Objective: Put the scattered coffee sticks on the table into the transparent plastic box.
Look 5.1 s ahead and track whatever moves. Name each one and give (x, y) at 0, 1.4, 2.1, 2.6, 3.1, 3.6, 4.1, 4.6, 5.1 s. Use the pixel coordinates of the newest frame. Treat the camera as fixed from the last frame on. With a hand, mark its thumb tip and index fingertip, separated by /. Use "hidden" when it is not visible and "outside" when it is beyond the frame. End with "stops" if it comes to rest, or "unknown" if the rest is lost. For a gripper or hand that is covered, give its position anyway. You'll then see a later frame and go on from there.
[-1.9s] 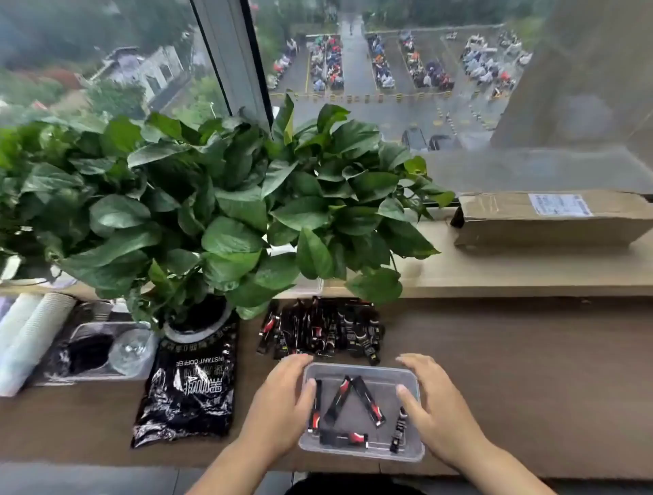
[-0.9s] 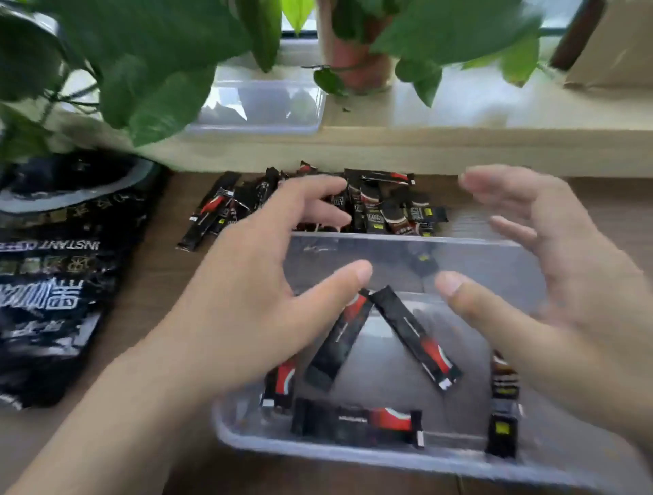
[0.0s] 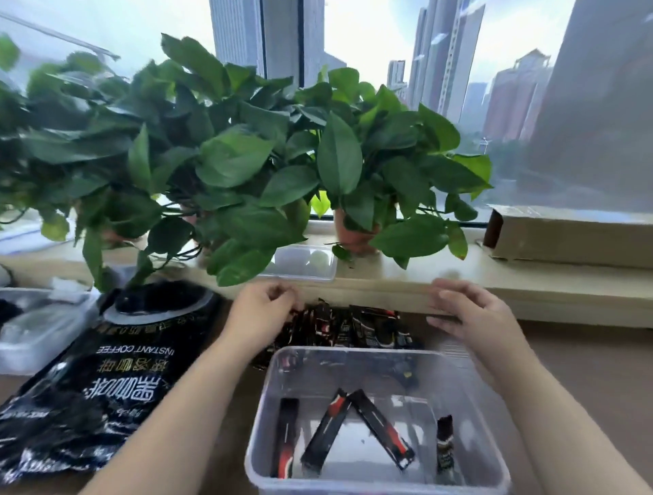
bunch of black coffee sticks: (294, 327) (294, 291) (361, 381) (350, 374) (348, 341) (335, 319) (324, 351) (338, 341) (342, 332)
bunch of black coffee sticks: (393, 335) (408, 318) (413, 317) (424, 309) (439, 297) (379, 444) (379, 444) hidden hidden
bunch of black coffee sticks: hidden hidden hidden hidden hidden hidden (384, 360) (414, 457) (414, 457)
left hand: (294, 290)/(300, 303) (299, 282)/(295, 273) (385, 365)/(379, 345) (376, 393)/(376, 334) (368, 356)/(363, 346) (360, 329)/(347, 338) (357, 326)/(357, 337) (364, 338)/(361, 349) (343, 337)/(347, 317)
right hand: (439, 297)/(430, 289) (402, 324)/(404, 307) (409, 312)/(413, 311) (419, 301)/(419, 294) (437, 286)/(434, 277) (385, 371)/(393, 338) (403, 339)/(409, 354) (404, 344)/(408, 355) (416, 318)/(415, 323)

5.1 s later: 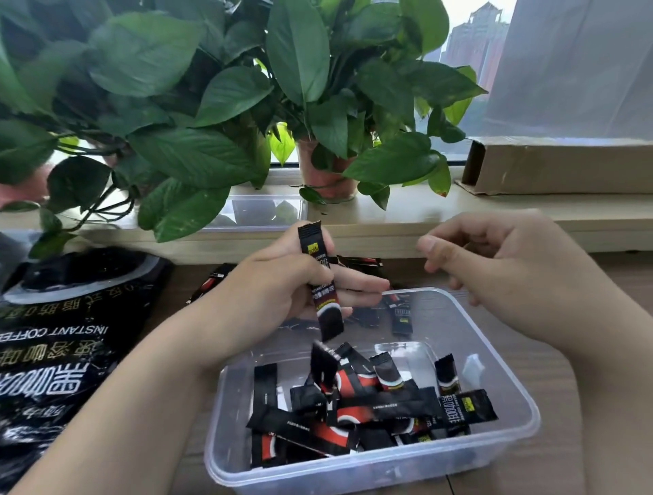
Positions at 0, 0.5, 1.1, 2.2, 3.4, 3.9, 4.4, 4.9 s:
bunch of black coffee sticks: (320, 281) (310, 393) (310, 393) (310, 393) hidden hidden hidden hidden
bunch of black coffee sticks: hidden (243, 293) (242, 279) (270, 230) (354, 390) (354, 390) hidden hidden
pair of black coffee sticks: hidden hidden hidden (384, 273) (411, 258) (470, 217) (449, 369) (415, 386)
left hand: (324, 278)/(327, 253) (233, 244)/(259, 239) (246, 299)/(231, 271) (254, 225)/(256, 214) (275, 254)/(279, 263) (297, 313)/(286, 271) (265, 293)/(281, 279) (257, 272)/(271, 263)
right hand: (418, 241)/(416, 250) (444, 235)/(443, 254) (400, 266)/(399, 274) (373, 289)/(382, 276) (407, 264)/(412, 257) (457, 205)/(463, 219) (380, 354)/(368, 332) (409, 251)/(387, 270)

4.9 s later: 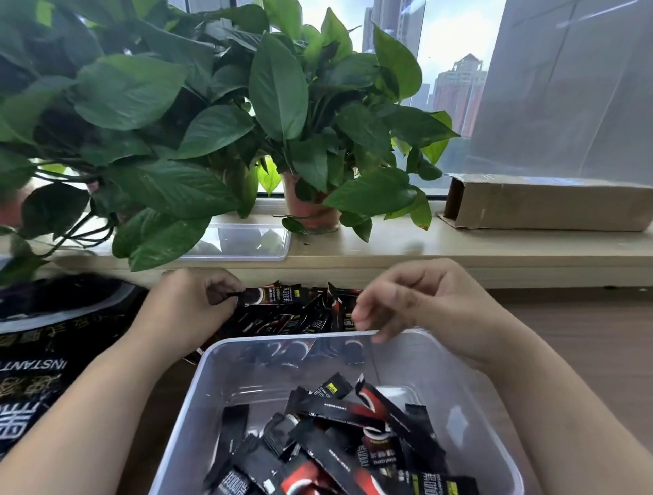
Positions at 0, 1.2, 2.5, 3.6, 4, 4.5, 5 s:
black coffee stick: (270, 296) (325, 406) (319, 413) hidden hidden hidden hidden
bunch of black coffee sticks: hidden hidden (263, 281) (327, 414) stops
pair of black coffee sticks: hidden hidden hidden (433, 332) (428, 389) (419, 440) (419, 440)
bunch of black coffee sticks: hidden hidden hidden hidden hidden (245, 311) (258, 300)
left hand: (233, 304)/(246, 295) (304, 354)/(301, 338) (248, 288)/(244, 296) (321, 354)/(327, 333) (239, 276)/(240, 305) (256, 332)/(244, 312) (228, 306)/(242, 299)
right hand: (378, 289)/(359, 306) (340, 328)/(345, 304) (389, 343)/(400, 331) (451, 366)/(421, 326) (399, 386)/(417, 372) (397, 268)/(394, 280) (350, 326)/(355, 308)

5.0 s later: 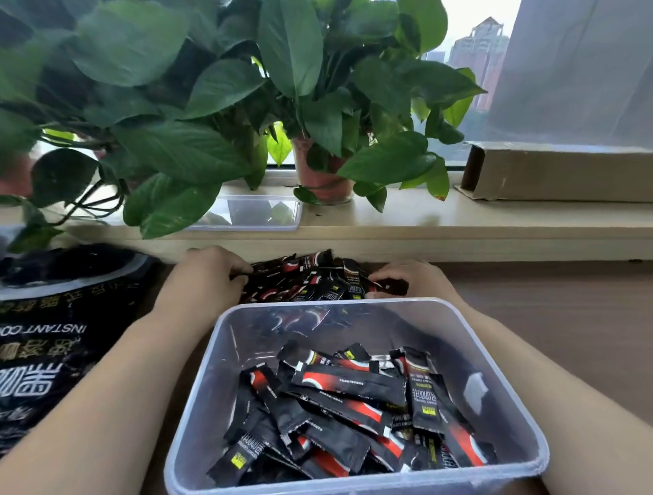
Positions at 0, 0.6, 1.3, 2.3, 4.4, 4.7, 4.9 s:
bunch of black coffee sticks: (270, 269) (281, 255) (440, 343) (433, 433) stops
bunch of black coffee sticks: hidden hidden (402, 278) (394, 284) (434, 400) (434, 400) hidden
bunch of black coffee sticks: hidden hidden hidden hidden hidden (366, 362) (313, 397)
left hand: (241, 276)/(254, 269) (243, 248)/(252, 248) (429, 319)/(410, 321) (389, 335)/(423, 318) unknown
right hand: (364, 297)/(369, 279) (380, 292)/(377, 285) (378, 292)/(383, 287) (377, 294)/(376, 291) (405, 257)/(403, 271) (396, 276)/(391, 282) (373, 281)/(381, 285)

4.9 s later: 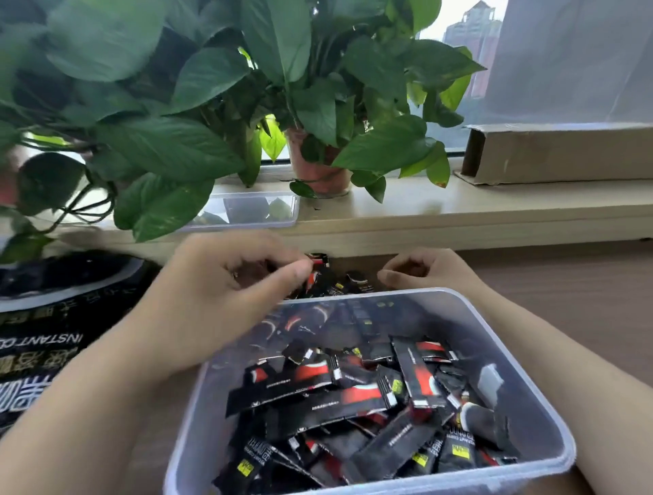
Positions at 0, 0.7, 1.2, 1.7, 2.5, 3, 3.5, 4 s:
bunch of black coffee sticks: hidden (265, 278) (257, 221) (389, 394) (389, 394) (389, 394) hidden hidden
pair of black coffee sticks: hidden hidden hidden (386, 282) (417, 231) (389, 340) stops
few black coffee sticks: hidden hidden hidden hidden (238, 275) (243, 240) (408, 434) (408, 434)
left hand: (307, 267)/(313, 273) (262, 298)/(251, 294) (258, 236)/(260, 207) (261, 245)/(257, 260) (230, 285)/(238, 275) (245, 251)/(239, 235) (259, 258)/(267, 258) (303, 307)/(300, 268)
right hand: (376, 273)/(384, 276) (375, 291)/(380, 280) (371, 290)/(381, 285) (368, 306)/(371, 283) (429, 220)/(418, 234) (412, 224)/(413, 272) (385, 263)/(385, 275) (349, 314)/(345, 279)

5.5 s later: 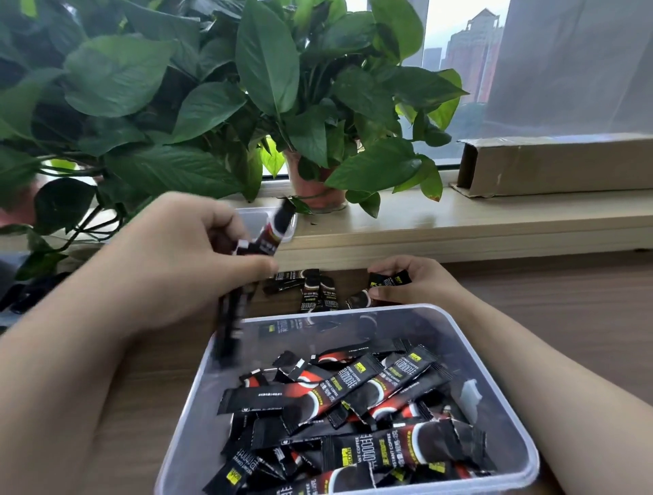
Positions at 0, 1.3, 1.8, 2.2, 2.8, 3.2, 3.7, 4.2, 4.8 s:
bunch of black coffee sticks: (250, 276) (384, 422) (384, 422) (384, 422) (384, 422) (384, 422) (384, 422) hidden hidden
pair of black coffee sticks: (377, 287) (461, 338) (456, 417) stops
black coffee stick: hidden (273, 300) (210, 269) (344, 375) stops
pair of black coffee sticks: (286, 280) (286, 280) (286, 280) (286, 280) (286, 287) (286, 285) (262, 262) (374, 402) (374, 402)
black coffee stick: hidden (334, 292) (334, 292) (334, 292) (334, 292) (347, 297) (345, 296) (351, 295) (376, 254)
left hand: (285, 266)/(245, 262) (305, 318)/(287, 308) (270, 252)/(248, 262) (286, 246)/(277, 280) (299, 296)/(298, 277) (281, 289)/(289, 279) (245, 261)/(257, 255) (312, 273)/(313, 287) (317, 306)/(330, 295)
right hand: (370, 292)/(369, 269) (440, 301)/(384, 269) (404, 246)/(391, 246) (400, 265)/(393, 266) (360, 285)/(333, 271) (347, 306)/(335, 291) (345, 301)/(343, 292) (347, 302)/(347, 288) (380, 255)/(375, 250)

